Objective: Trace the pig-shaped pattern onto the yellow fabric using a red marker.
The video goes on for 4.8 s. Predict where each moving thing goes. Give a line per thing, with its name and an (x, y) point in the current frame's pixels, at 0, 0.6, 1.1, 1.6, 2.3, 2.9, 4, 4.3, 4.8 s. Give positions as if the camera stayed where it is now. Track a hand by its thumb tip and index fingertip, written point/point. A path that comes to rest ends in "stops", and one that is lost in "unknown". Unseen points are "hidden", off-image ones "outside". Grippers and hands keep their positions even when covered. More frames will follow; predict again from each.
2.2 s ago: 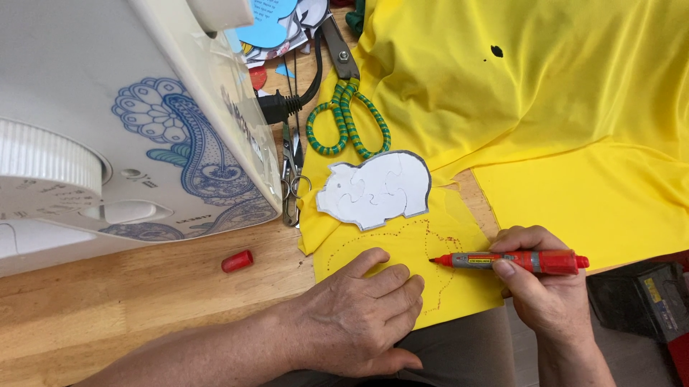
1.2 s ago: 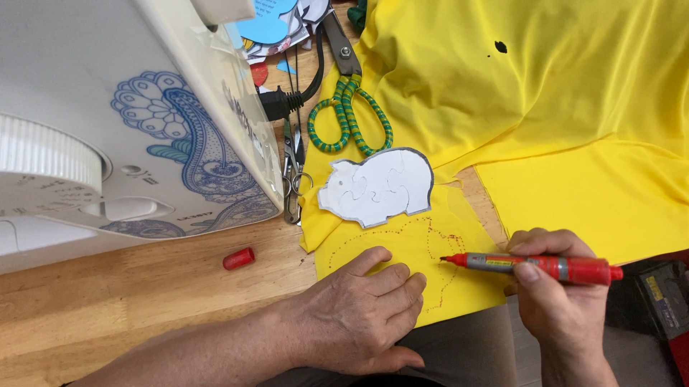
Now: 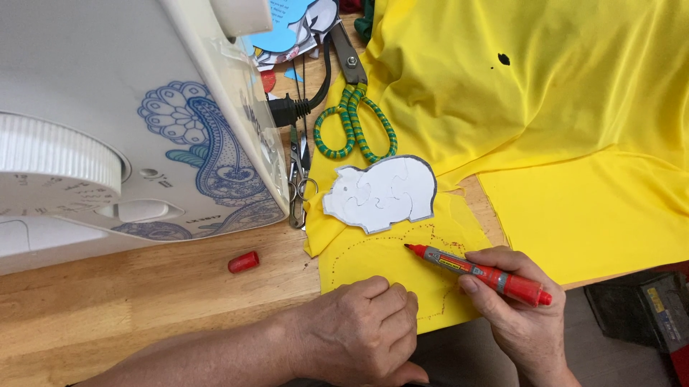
red marker: (478, 272) (481, 271) (522, 298) (538, 309) (527, 302) (519, 300) (516, 299) (522, 291) (478, 287)
right hand: (465, 282)/(474, 259) (467, 280)/(477, 258) (513, 303)/(516, 285) (527, 314)/(532, 295) (517, 305)/(519, 289) (510, 305)/(511, 287) (507, 305)/(509, 288) (513, 293)/(515, 278) (460, 297)/(474, 271)

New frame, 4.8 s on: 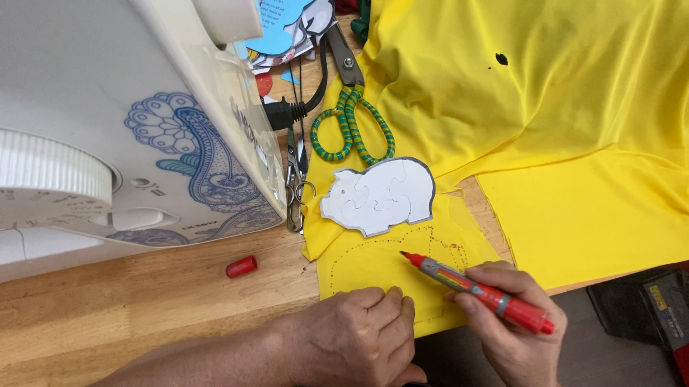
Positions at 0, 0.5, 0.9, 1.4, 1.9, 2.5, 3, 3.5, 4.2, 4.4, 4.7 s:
red marker: (477, 290) (437, 291) (423, 288) (412, 288) (411, 286) (408, 288) (415, 292) (421, 293) (429, 298) (430, 296) (425, 299)
left hand: (434, 377)/(403, 330) (351, 270)/(340, 270) (319, 245)/(337, 237) (324, 247)/(333, 246) (325, 248)/(336, 240) (321, 250)/(335, 243) (322, 250)/(335, 242) (326, 251)/(340, 239) (325, 250)/(339, 240) (322, 250)/(337, 242) (317, 250)/(335, 242)
right hand: (458, 301)/(472, 274) (419, 302)/(429, 276) (408, 295)/(416, 273) (397, 298)/(405, 274) (395, 297)/(404, 272) (393, 300)/(399, 274) (398, 297)/(404, 278) (406, 297)/(413, 280) (413, 298)/(418, 284) (416, 297)/(421, 285) (410, 299)/(415, 286)

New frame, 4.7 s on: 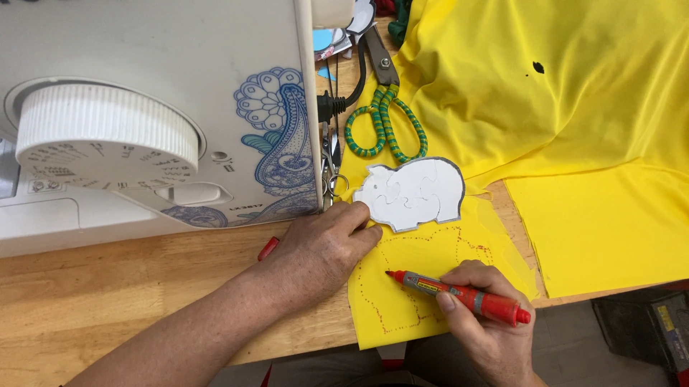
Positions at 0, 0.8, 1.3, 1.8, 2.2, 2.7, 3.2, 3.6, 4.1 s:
left hand: (351, 241)/(369, 234) (357, 239)/(369, 234) (354, 239)/(364, 238) (366, 244)/(365, 237) (363, 258)/(365, 258) (351, 254)/(363, 259) (363, 283)/(371, 256) stops
right hand: (442, 293)/(446, 281) (439, 296)/(444, 282) (432, 297)/(438, 281) (430, 302)/(436, 286) (430, 303)/(433, 285) (431, 308)/(433, 290) (432, 308)/(435, 292) (438, 305)/(443, 292) (442, 306)/(445, 294)

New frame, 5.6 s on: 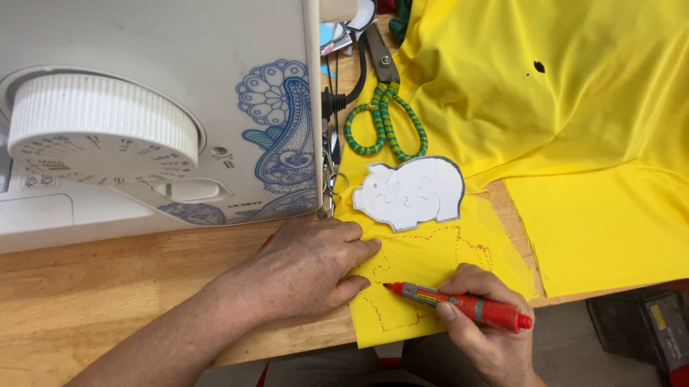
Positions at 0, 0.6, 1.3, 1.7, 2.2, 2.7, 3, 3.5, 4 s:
red marker: (456, 303) (460, 302) (467, 303) (464, 302) (478, 301) (484, 304) (517, 308) (551, 279) (618, 275)
left hand: (362, 283)/(369, 255) (360, 283)/(369, 255) (360, 284)/(368, 257) (360, 283)/(368, 256) (359, 281)/(369, 255) (360, 282)/(372, 254) (361, 243)/(348, 257) (370, 246)/(386, 238) (372, 228)/(391, 213)
right hand: (440, 305)/(445, 292) (444, 303)/(449, 291) (453, 303)/(456, 293) (448, 303)/(452, 291) (465, 300)/(467, 292) (471, 303)/(473, 295) (508, 310)/(507, 296) (542, 276)/(547, 267) (621, 271)/(620, 266)

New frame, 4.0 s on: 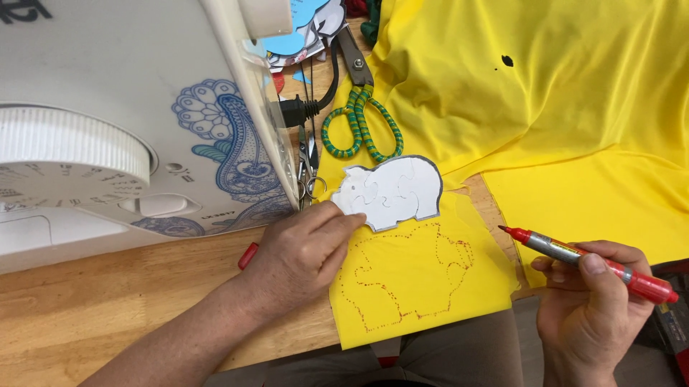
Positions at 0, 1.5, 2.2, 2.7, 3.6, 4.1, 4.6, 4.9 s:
red marker: (587, 262) (487, 275) (477, 299) (473, 307) (471, 311) (471, 313) (551, 293) (534, 300)
left hand: (343, 230)/(361, 215) (375, 254)/(381, 254) (359, 361)/(394, 312) (360, 379)/(389, 314) (355, 374)/(386, 316) (360, 382)/(386, 316) stops
right hand: (589, 259)/(590, 254) (476, 275)/(481, 262) (463, 303)/(464, 289) (458, 316)/(459, 297) (458, 321)/(459, 300) (457, 319)/(459, 301) (547, 293)/(554, 279) (529, 304)/(537, 288)

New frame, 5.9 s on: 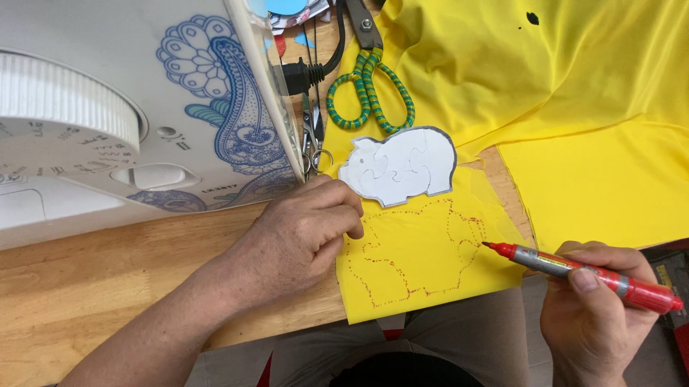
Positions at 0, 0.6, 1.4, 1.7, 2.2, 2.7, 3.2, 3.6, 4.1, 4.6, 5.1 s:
red marker: (581, 274) (528, 294) (510, 290) (507, 292) (498, 288) (491, 292) (485, 296) (487, 293) (488, 286) (487, 290) (478, 293)
left hand: (329, 224)/(352, 237) (339, 262)/(365, 268) (360, 328)/(394, 297) (361, 330)/(397, 294) (366, 333)/(396, 294) (364, 336)/(391, 296) stops
right hand: (577, 277)/(581, 260) (515, 298)/(518, 281) (498, 296)/(502, 275) (494, 296)/(497, 277) (484, 294)/(488, 275) (475, 298)/(479, 281) (469, 301)/(472, 286) (471, 299)/(473, 282) (474, 292)/(479, 272) (471, 294)/(474, 276) (462, 301)/(466, 280)

